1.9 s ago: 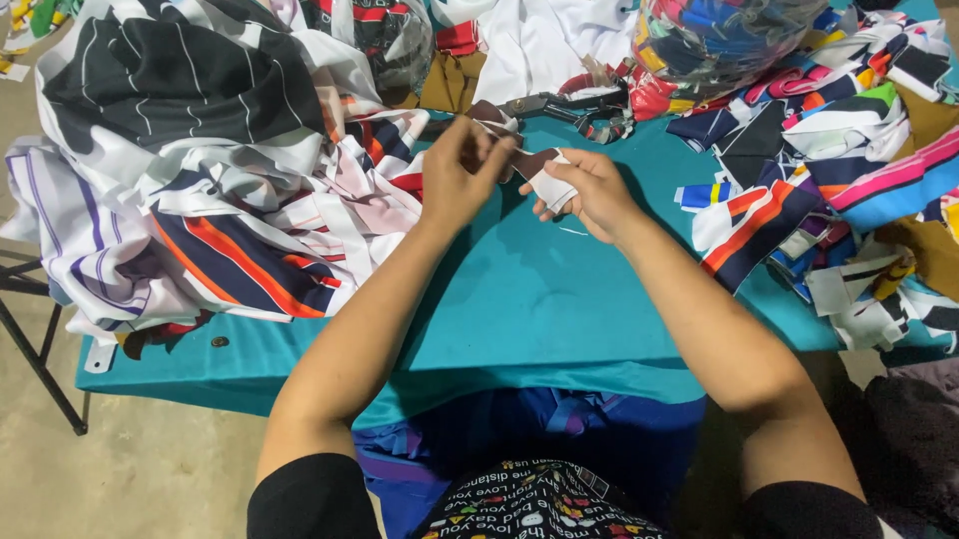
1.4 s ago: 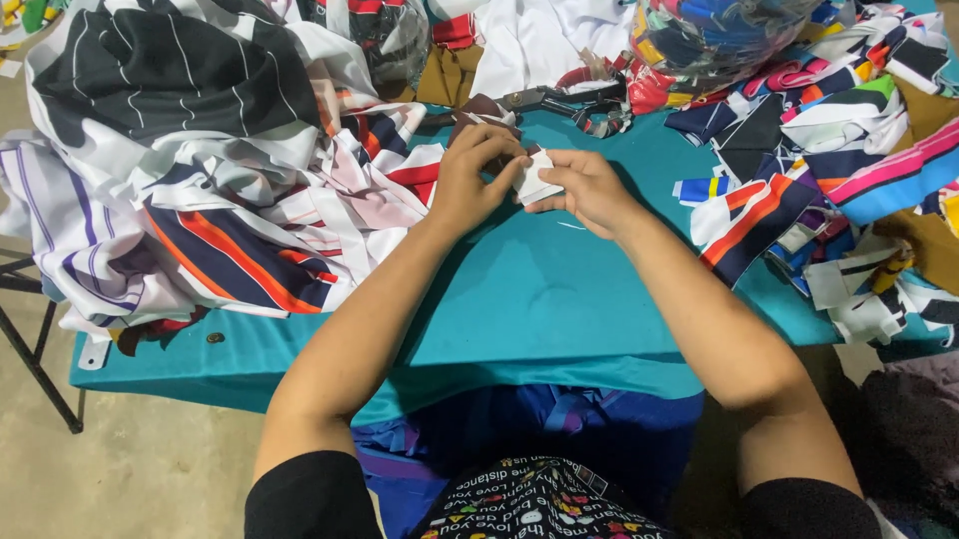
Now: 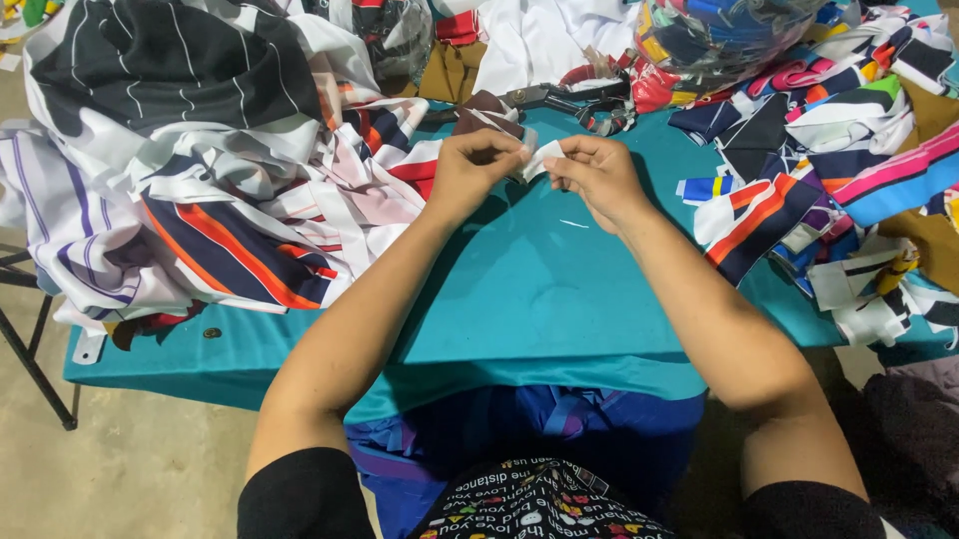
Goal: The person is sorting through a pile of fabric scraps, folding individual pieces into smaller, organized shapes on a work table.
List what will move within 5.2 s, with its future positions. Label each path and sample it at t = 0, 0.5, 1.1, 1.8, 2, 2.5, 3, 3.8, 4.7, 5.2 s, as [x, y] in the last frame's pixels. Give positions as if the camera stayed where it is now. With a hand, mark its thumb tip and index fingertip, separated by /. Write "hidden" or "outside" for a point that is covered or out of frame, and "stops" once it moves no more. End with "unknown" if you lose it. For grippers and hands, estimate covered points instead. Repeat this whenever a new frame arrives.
brown fabric strip with white edges: [530, 159] [537, 159] [528, 175] [580, 132] [581, 99] [569, 109] [516, 71] [517, 91] [523, 151] [545, 217]
left hand: [527, 155]/[526, 150] [541, 160]/[539, 158] [520, 178]/[545, 138] [520, 177]/[518, 164] [474, 131]/[485, 118] [440, 129]/[453, 116] [335, 88]/[322, 62] [338, 77]/[346, 48] [379, 129]/[378, 116] [397, 188]/[390, 167]
right hand: [545, 162]/[547, 152] [550, 154]/[544, 156] [546, 173]/[545, 184] [685, 89]/[683, 90] [707, 89]/[705, 92] [707, 84]/[706, 87] [702, 81]/[698, 82] [691, 93]/[694, 104] [677, 111]/[681, 106] [712, 182]/[720, 177]

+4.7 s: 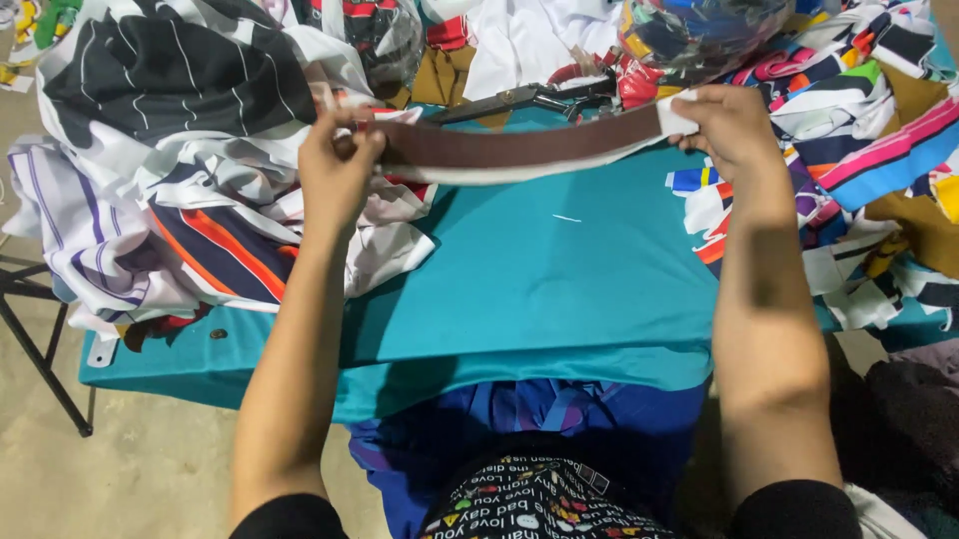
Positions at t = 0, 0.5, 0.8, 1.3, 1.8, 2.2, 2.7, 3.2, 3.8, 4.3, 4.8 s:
brown fabric strip with white edges: [517, 151] [540, 215] [547, 187] [564, 216] [580, 201] [564, 208] [557, 209] [491, 234] [469, 247] stops
left hand: [376, 135]/[374, 123] [394, 191]/[387, 172] [440, 225]/[436, 207] [441, 218]/[439, 199] [436, 242]/[427, 223] [436, 240]/[434, 225] [434, 241]/[434, 229] [448, 238]/[432, 226] [437, 244]/[446, 233] [444, 249]/[446, 225] [446, 247]/[435, 236]
right hand: [669, 107]/[673, 102] [706, 175]/[713, 170] [692, 166]/[695, 161] [710, 165]/[701, 171] [737, 126]/[746, 119] [679, 130]/[688, 117] [455, 231]/[453, 223] [502, 234]/[487, 218] [473, 228]/[477, 230] [452, 229]/[458, 237] [464, 218]/[461, 212]

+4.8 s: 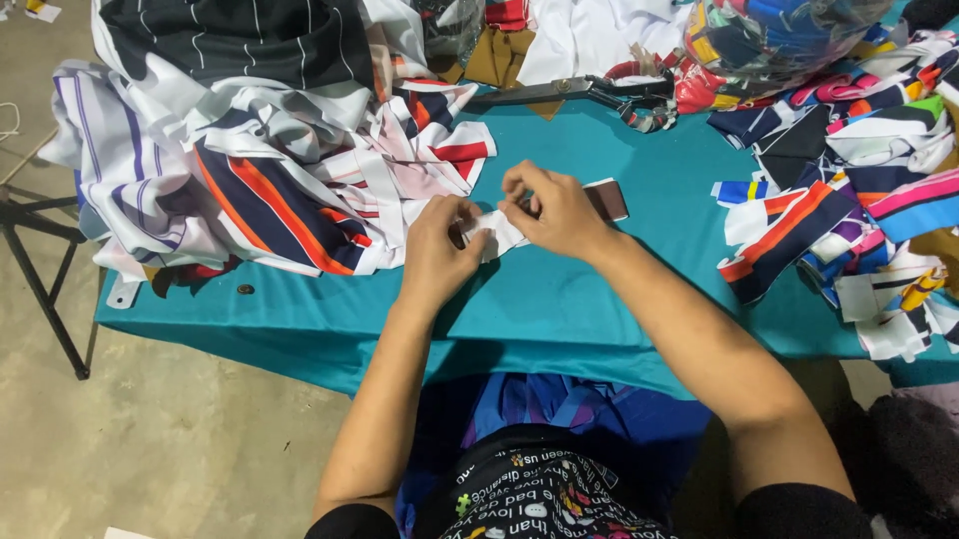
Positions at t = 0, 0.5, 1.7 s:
brown fabric strip with white edges: [506, 231] [540, 216] [521, 223]
left hand: [486, 227]/[476, 215] [501, 235]/[511, 214] [487, 230]/[478, 216]
right hand: [506, 200]/[505, 193] [529, 226]/[501, 186] [506, 215]/[501, 204]

